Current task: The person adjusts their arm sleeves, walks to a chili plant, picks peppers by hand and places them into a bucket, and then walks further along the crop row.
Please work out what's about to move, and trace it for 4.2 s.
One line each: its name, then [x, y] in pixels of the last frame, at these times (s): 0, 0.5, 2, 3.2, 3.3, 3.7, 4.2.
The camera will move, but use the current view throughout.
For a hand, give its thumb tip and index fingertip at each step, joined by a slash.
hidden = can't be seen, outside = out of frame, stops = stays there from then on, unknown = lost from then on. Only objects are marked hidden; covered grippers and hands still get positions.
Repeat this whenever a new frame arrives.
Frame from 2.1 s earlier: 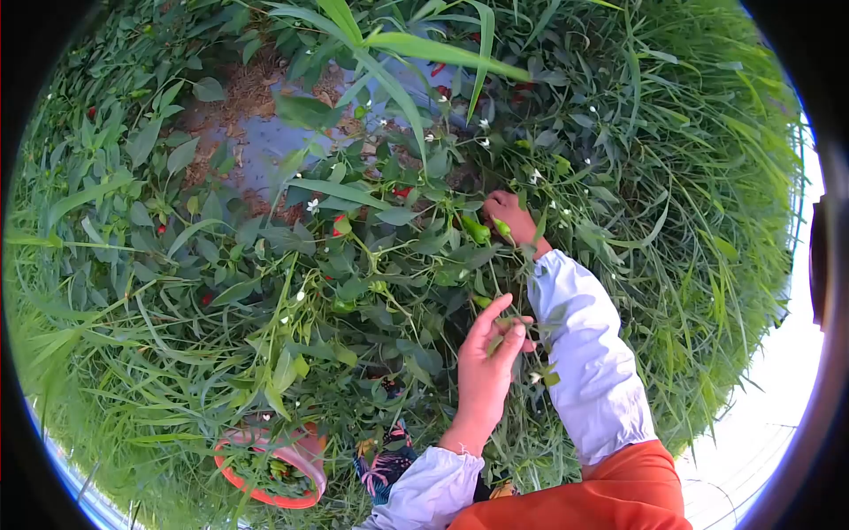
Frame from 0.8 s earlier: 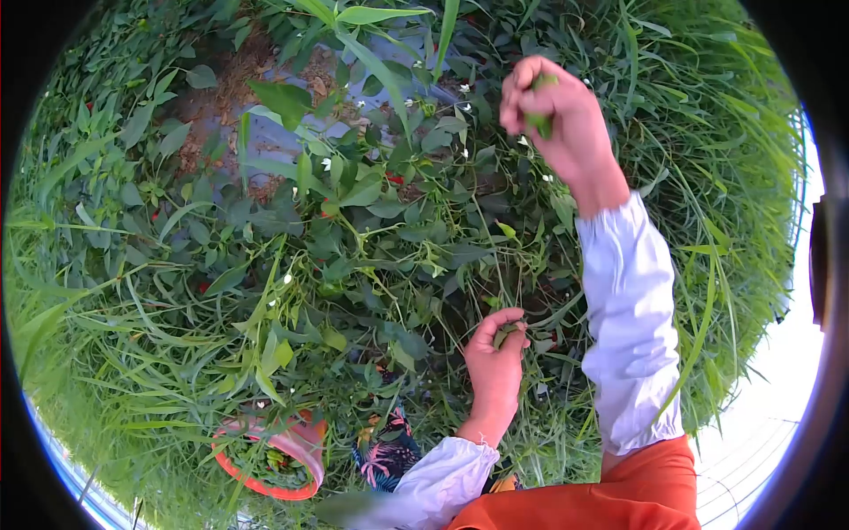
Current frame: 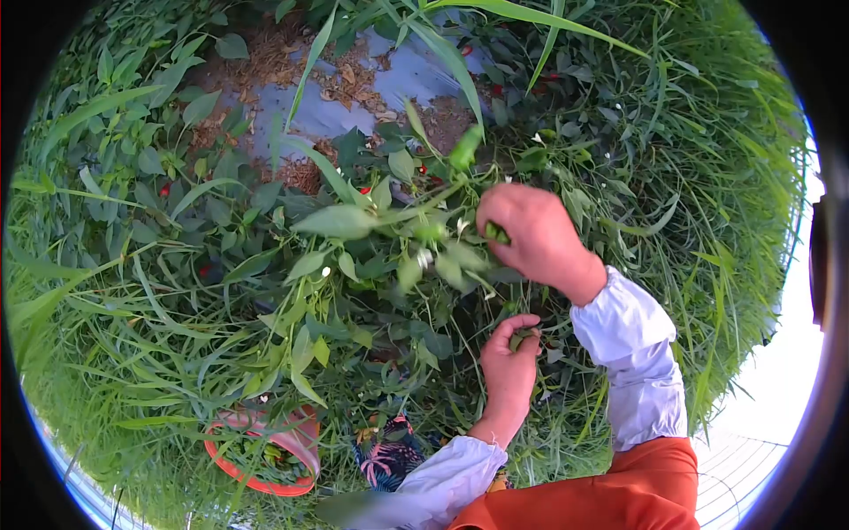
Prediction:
handful of green chili peppers: [496, 233] hidden [480, 184] [523, 243] [499, 237] [490, 280] [521, 355]
long green chili pepper: [466, 147] [466, 147] [466, 147] [485, 218] [467, 225] [469, 280] [492, 363]
small green chili pepper: hidden [435, 256] [455, 325] [473, 322] [472, 323] [474, 320] [487, 339]
left hand: [537, 337]/[537, 322] [483, 302]/[405, 283] [439, 315]/[427, 303] [459, 318]/[445, 318] [459, 319]/[444, 314] [459, 321]/[442, 311] [466, 337]/[435, 305]
right hand: [495, 230]/[492, 217] [506, 290]/[500, 279] [462, 184]/[454, 176] [493, 243]/[492, 207] [478, 251]/[477, 213] [484, 278]/[486, 263] [499, 352]/[506, 340]

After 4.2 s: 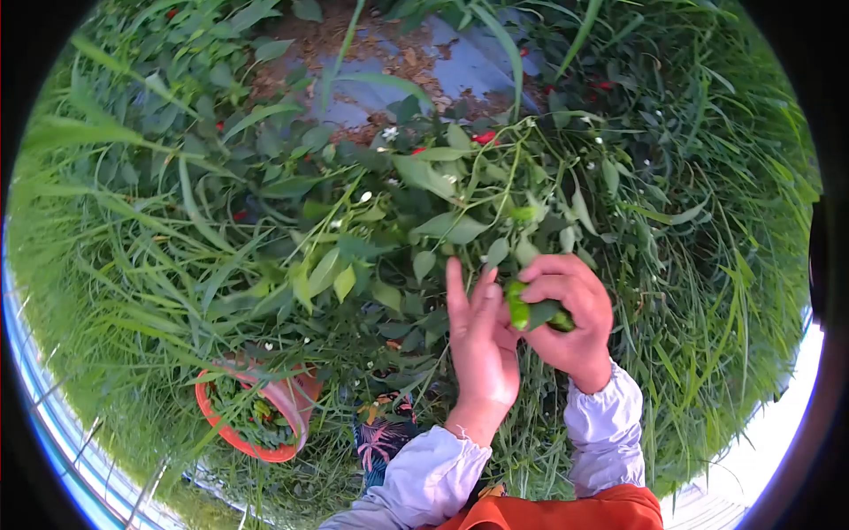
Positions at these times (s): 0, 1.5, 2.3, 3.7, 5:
handful of green chili peppers: [547, 315] outside hidden hidden hidden
left hand: [492, 292]/[465, 264] outside/[402, 522] [233, 462]/[237, 451] [257, 438]/[243, 429] [213, 477]/[216, 472]
right hand: [524, 312]/[534, 292] outside [498, 521]/[495, 510] [545, 504]/[543, 496] outside/[527, 525]

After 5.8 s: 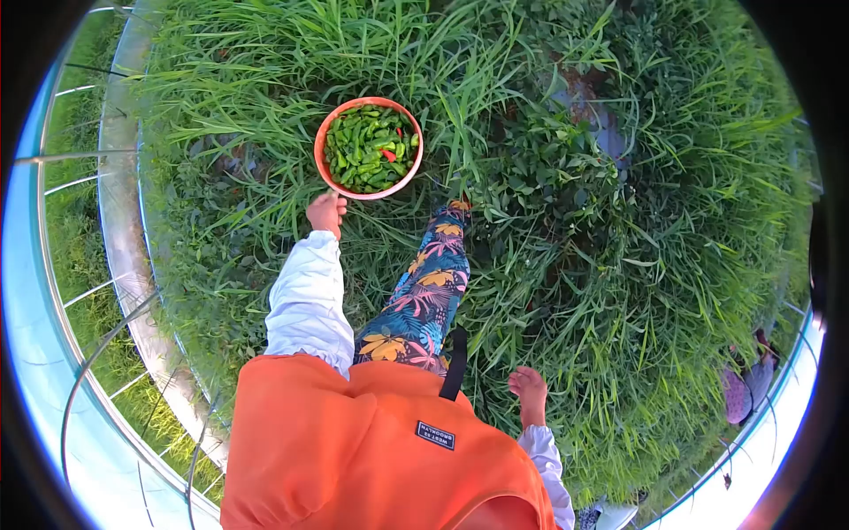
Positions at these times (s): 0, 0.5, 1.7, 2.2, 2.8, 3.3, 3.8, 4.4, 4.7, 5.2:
left hand: [335, 193]/[338, 195] [337, 265]/[317, 253] [335, 321]/[335, 316] [374, 304]/[374, 289] [453, 342]/[454, 327] [433, 397]/[432, 385] [451, 464]/[452, 454] [457, 484]/[457, 484] [458, 507]/[459, 501] [464, 521]/[465, 516]
right hand: [522, 377]/[519, 370] [519, 414]/[519, 409] [460, 456]/[459, 454] [398, 462]/[396, 458] [305, 451]/[303, 447] [365, 489]/[368, 484] [332, 492]/[332, 489] [314, 479]/[315, 477] [342, 507]/[342, 504] [348, 516]/[348, 514]

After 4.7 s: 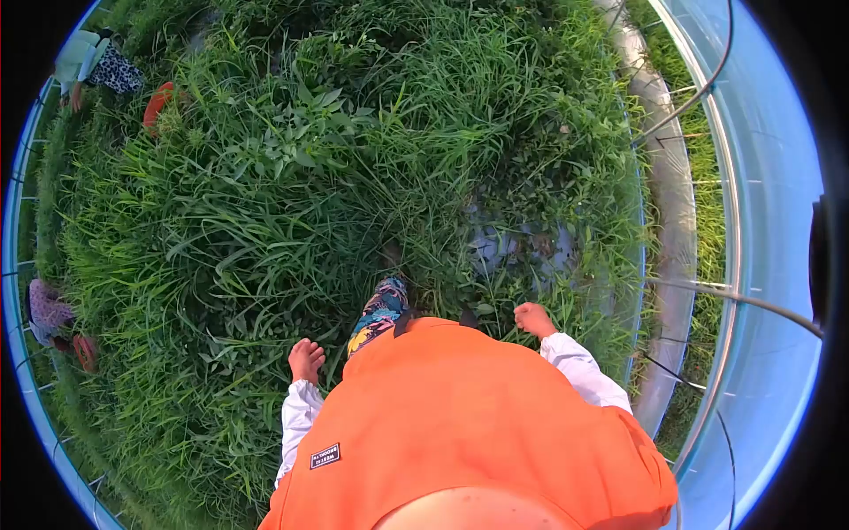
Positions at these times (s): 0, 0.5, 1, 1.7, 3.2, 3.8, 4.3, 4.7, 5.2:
left hand: [305, 341]/[307, 339] [277, 252]/[279, 254] [299, 190]/[301, 195] [321, 69]/[322, 71] outside outside outside outside outside
right hand: [516, 314]/[515, 312] [520, 256]/[518, 259] [488, 109]/[486, 111] [485, 18]/[484, 22] outside outside outside outside outside

